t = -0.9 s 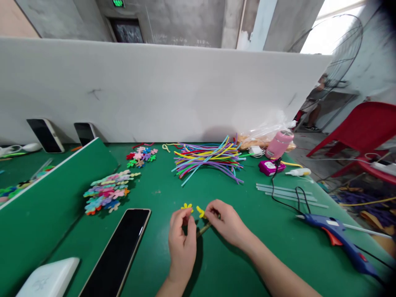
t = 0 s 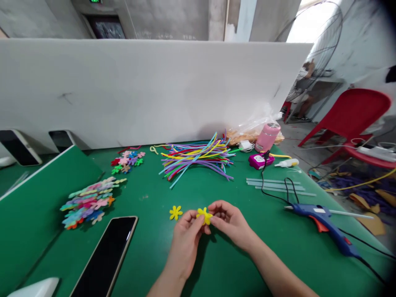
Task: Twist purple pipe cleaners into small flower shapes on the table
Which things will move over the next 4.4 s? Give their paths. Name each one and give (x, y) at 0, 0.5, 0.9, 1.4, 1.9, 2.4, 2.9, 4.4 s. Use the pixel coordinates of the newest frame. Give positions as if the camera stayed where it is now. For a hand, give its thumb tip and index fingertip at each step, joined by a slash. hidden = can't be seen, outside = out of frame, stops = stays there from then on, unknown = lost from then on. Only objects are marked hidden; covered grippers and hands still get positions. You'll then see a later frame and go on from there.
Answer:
yellow pipe cleaner flower: (205, 215) (204, 221) (209, 225) (205, 223) stops
left hand: (206, 214)/(203, 219) (207, 223)/(208, 228) (213, 228)/(212, 232) (211, 226)/(211, 224) (208, 228)/(212, 230) (208, 227)/(211, 229) (208, 228)/(211, 231) (205, 227)/(208, 233)
right hand: (211, 218)/(209, 212) (210, 219)/(208, 218) (211, 217)/(209, 218) (211, 222)/(207, 219) (210, 226)/(205, 218) (210, 223)/(207, 223) (209, 222)/(207, 224) (208, 220)/(212, 229)

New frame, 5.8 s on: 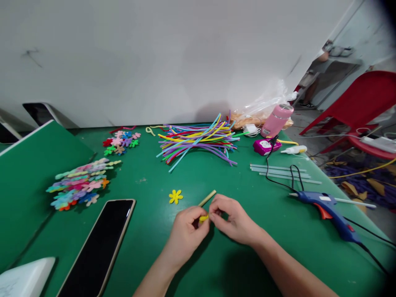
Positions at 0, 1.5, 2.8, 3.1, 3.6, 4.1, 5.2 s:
left hand: (207, 219)/(207, 231) (211, 211)/(209, 219) (212, 217)/(210, 224) (214, 216)/(213, 222) (212, 213)/(208, 219) (212, 218)/(211, 225) (212, 212)/(210, 219)
right hand: (213, 216)/(213, 221) (213, 209)/(209, 211) (214, 215)/(213, 215) (214, 212)/(218, 219) (216, 200)/(212, 204) (213, 219)/(212, 217) (213, 202)/(217, 211)

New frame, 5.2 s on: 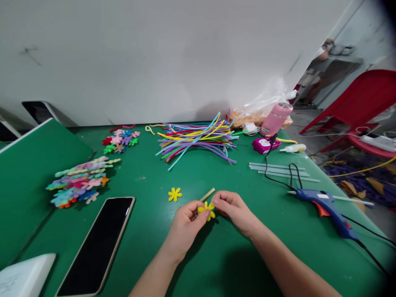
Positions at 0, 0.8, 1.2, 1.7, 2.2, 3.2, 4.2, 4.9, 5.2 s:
right hand: (211, 199)/(215, 209) (209, 206)/(207, 207) (209, 203)/(210, 210) (211, 205)/(211, 212) (213, 200)/(207, 201) (211, 209)/(209, 214) (211, 209)/(213, 215) (214, 196)/(212, 209) (215, 201)/(212, 202)

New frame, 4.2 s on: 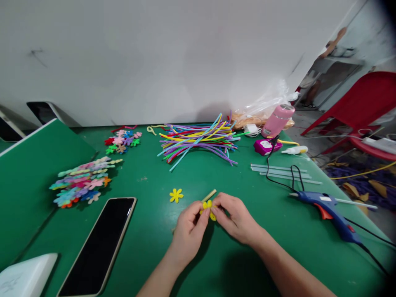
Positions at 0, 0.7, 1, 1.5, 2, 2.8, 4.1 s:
yellow pipe cleaner flower: (208, 210) (206, 207) (206, 207) (207, 208) (206, 204) (209, 207) (198, 214)
left hand: (210, 209)/(207, 221) (208, 207)/(206, 221) (207, 207)/(203, 221) (208, 206)/(205, 220) (207, 204)/(208, 216) (210, 205)/(209, 212) (200, 211)/(199, 217)
right hand: (213, 210)/(215, 217) (216, 197)/(214, 210) (216, 203)/(214, 204) (212, 208)/(211, 208) (213, 203)/(211, 207) (213, 208)/(211, 200) (203, 212)/(201, 211)

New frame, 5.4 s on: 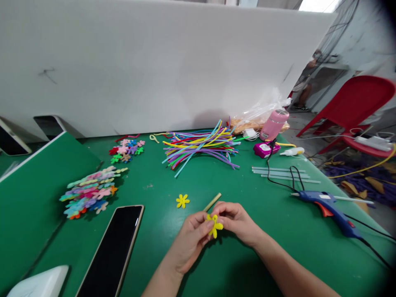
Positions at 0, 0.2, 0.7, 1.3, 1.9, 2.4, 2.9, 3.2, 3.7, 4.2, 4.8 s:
yellow pipe cleaner flower: (214, 225) (216, 224) (215, 225) (214, 222) (209, 214) (215, 226) (209, 212) (211, 214) (213, 210) (210, 210) (210, 219)
left hand: (216, 221)/(213, 228) (216, 219)/(215, 230) (216, 222)/(214, 229) (216, 219)/(213, 227) (212, 214)/(211, 221) (217, 225)/(214, 232) (212, 213)/(213, 224) (204, 205)/(212, 222) (213, 214)/(211, 213) (208, 212)/(208, 217) (213, 216)/(210, 226)
right hand: (218, 221)/(213, 219) (219, 219)/(215, 216) (218, 219)/(214, 220) (219, 213)/(214, 214) (218, 211)/(221, 224) (218, 222)/(214, 218) (215, 213)/(213, 210) (216, 210)/(216, 213) (218, 208)/(216, 211) (219, 214)/(214, 205) (213, 220)/(217, 225)

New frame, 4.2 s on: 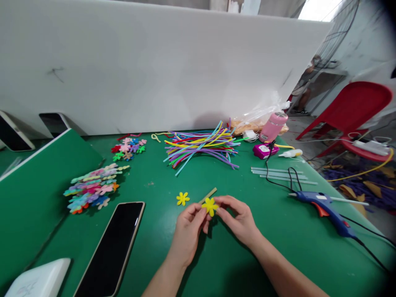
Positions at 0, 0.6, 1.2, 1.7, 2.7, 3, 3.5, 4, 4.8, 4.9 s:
yellow pipe cleaner flower: (210, 206) (209, 215) (210, 214) (215, 217) (220, 221) (223, 223) (225, 229) (225, 228) (223, 217) (222, 219)
left hand: (208, 208)/(208, 213) (212, 212)/(209, 222) (214, 212)/(213, 220) (217, 214)/(217, 224) (219, 216)/(221, 228) (219, 219)/(218, 216) (224, 224)/(220, 228) (222, 223)/(220, 228) (216, 213)/(217, 218) (218, 216)/(218, 217)
right hand: (219, 210)/(214, 202) (212, 216)/(216, 221) (215, 210)/(220, 217) (219, 210)/(221, 217) (220, 211)/(222, 218) (221, 212)/(222, 218) (223, 219)/(223, 222) (225, 220)/(223, 222) (223, 208)/(225, 213) (223, 210)/(223, 214)

